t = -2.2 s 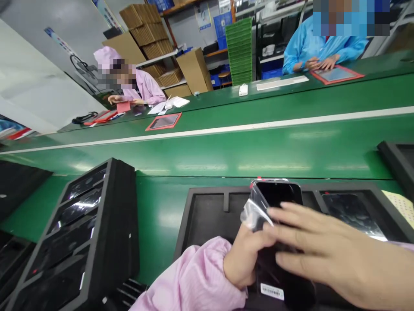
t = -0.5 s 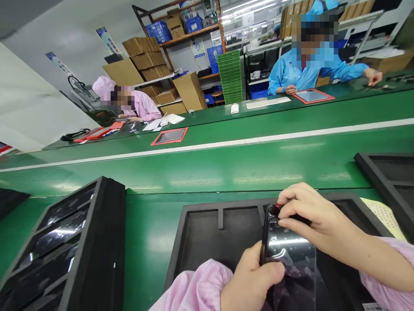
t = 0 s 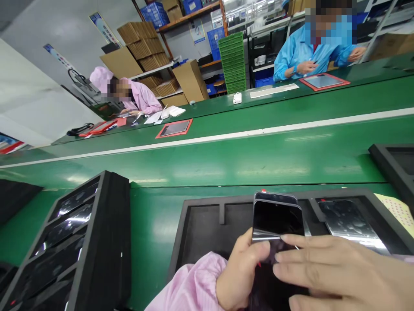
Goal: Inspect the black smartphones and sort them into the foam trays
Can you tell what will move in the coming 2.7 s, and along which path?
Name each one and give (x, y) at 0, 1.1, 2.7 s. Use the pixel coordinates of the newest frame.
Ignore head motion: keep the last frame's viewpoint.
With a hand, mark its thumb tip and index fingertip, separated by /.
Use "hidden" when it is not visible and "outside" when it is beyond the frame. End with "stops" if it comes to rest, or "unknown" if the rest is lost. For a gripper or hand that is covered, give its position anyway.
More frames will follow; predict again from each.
black smartphone with gold camera rings: (278, 246) (277, 230) (243, 222)
black smartphone with blue camera rings: hidden (241, 197) (265, 257)
left hand: (275, 237)/(278, 238) (250, 214)/(254, 207) (263, 227)/(267, 225)

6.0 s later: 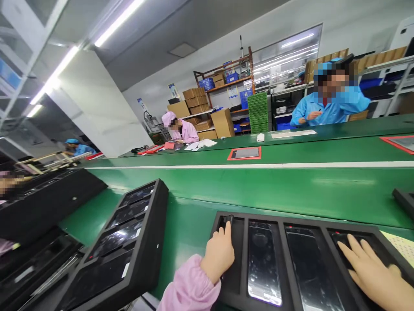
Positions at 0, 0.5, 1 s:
black smartphone with blue camera rings: (359, 263) (366, 273) (374, 285)
black smartphone with blue camera rings: (226, 246) (210, 249) (228, 252)
left hand: (224, 247)/(226, 222) (206, 240)/(207, 217) (219, 241)/(223, 224)

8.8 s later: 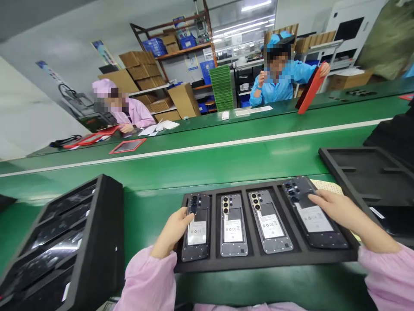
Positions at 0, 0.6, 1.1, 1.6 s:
black smartphone with blue camera rings: (313, 213) (267, 214) (278, 209) (278, 214)
black smartphone with gold camera rings: (270, 221) (272, 240) (276, 234) (277, 218)
black smartphone with gold camera rings: (233, 225) (234, 249) (233, 242) (270, 216)
black smartphone with blue camera rings: (197, 226) (233, 216) (232, 212) (272, 216)
left hand: (193, 211)/(191, 215) (228, 207)/(226, 216) (232, 204)/(229, 199) (273, 203)/(264, 187)
right hand: (311, 194)/(316, 203) (267, 200)/(270, 204) (276, 199)/(269, 195) (279, 205)/(291, 181)

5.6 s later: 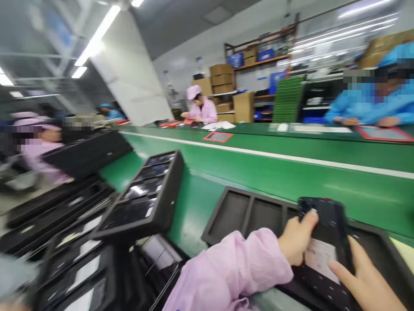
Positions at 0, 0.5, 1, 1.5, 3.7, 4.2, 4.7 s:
black smartphone with blue camera rings: (323, 246) (323, 260) (321, 262) (325, 250) hidden (318, 255) (318, 258)
black smartphone with gold camera rings: (321, 248) (317, 257) (315, 260) (319, 248) hidden (316, 264) (317, 268)
black smartphone with gold camera rings: (316, 251) (304, 251) (303, 255) (307, 244) hidden (316, 280) (317, 283)
black smartphone with blue camera rings: (318, 249) (311, 254) (309, 257) (313, 246) hidden (316, 273) (317, 276)
left hand: (320, 214)/(321, 225) (306, 205)/(309, 206) (311, 207)/(317, 212) (318, 210)/(318, 211) unknown
right hand: (319, 251)/(327, 231) (318, 233)/(317, 223) (310, 229)/(306, 219) (318, 272)/(302, 267) (408, 244)/outside outside (408, 250)/(411, 254)

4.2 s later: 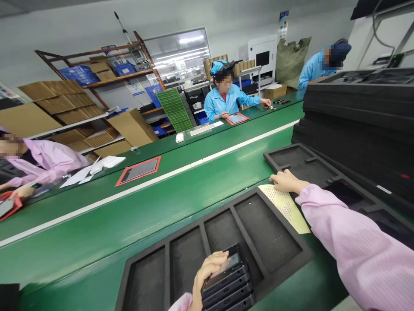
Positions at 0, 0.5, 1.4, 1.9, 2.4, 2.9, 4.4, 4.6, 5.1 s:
black smartphone with blue camera rings: (224, 266) (227, 266) (232, 262) (232, 271) (234, 275) (237, 277) (230, 282) (229, 279) (232, 284)
black smartphone with gold camera rings: (226, 280) (228, 281) (235, 282) (236, 288) (239, 297) (245, 310) (241, 308) (241, 305) (239, 302)
black smartphone with gold camera rings: (230, 301) (232, 301) (240, 303) (242, 309) outside outside outside outside outside
black smartphone with blue camera rings: (228, 291) (230, 291) (237, 293) (239, 298) (243, 310) outside outside outside outside
left hand: (214, 287)/(218, 271) (206, 288)/(218, 270) outside/(224, 268) (241, 298)/(228, 269) (237, 305)/(227, 276) outside/(229, 282) (233, 307)/(228, 280) (232, 302)/(228, 276) (234, 294)/(229, 279)
right hand: (270, 186)/(272, 184) (267, 187)/(269, 187) (269, 184)/(274, 186) (233, 293)/(247, 310) (235, 305)/outside (247, 282)/(261, 298) (238, 285)/(249, 305) (237, 284)/(246, 305) (244, 271)/(224, 301)

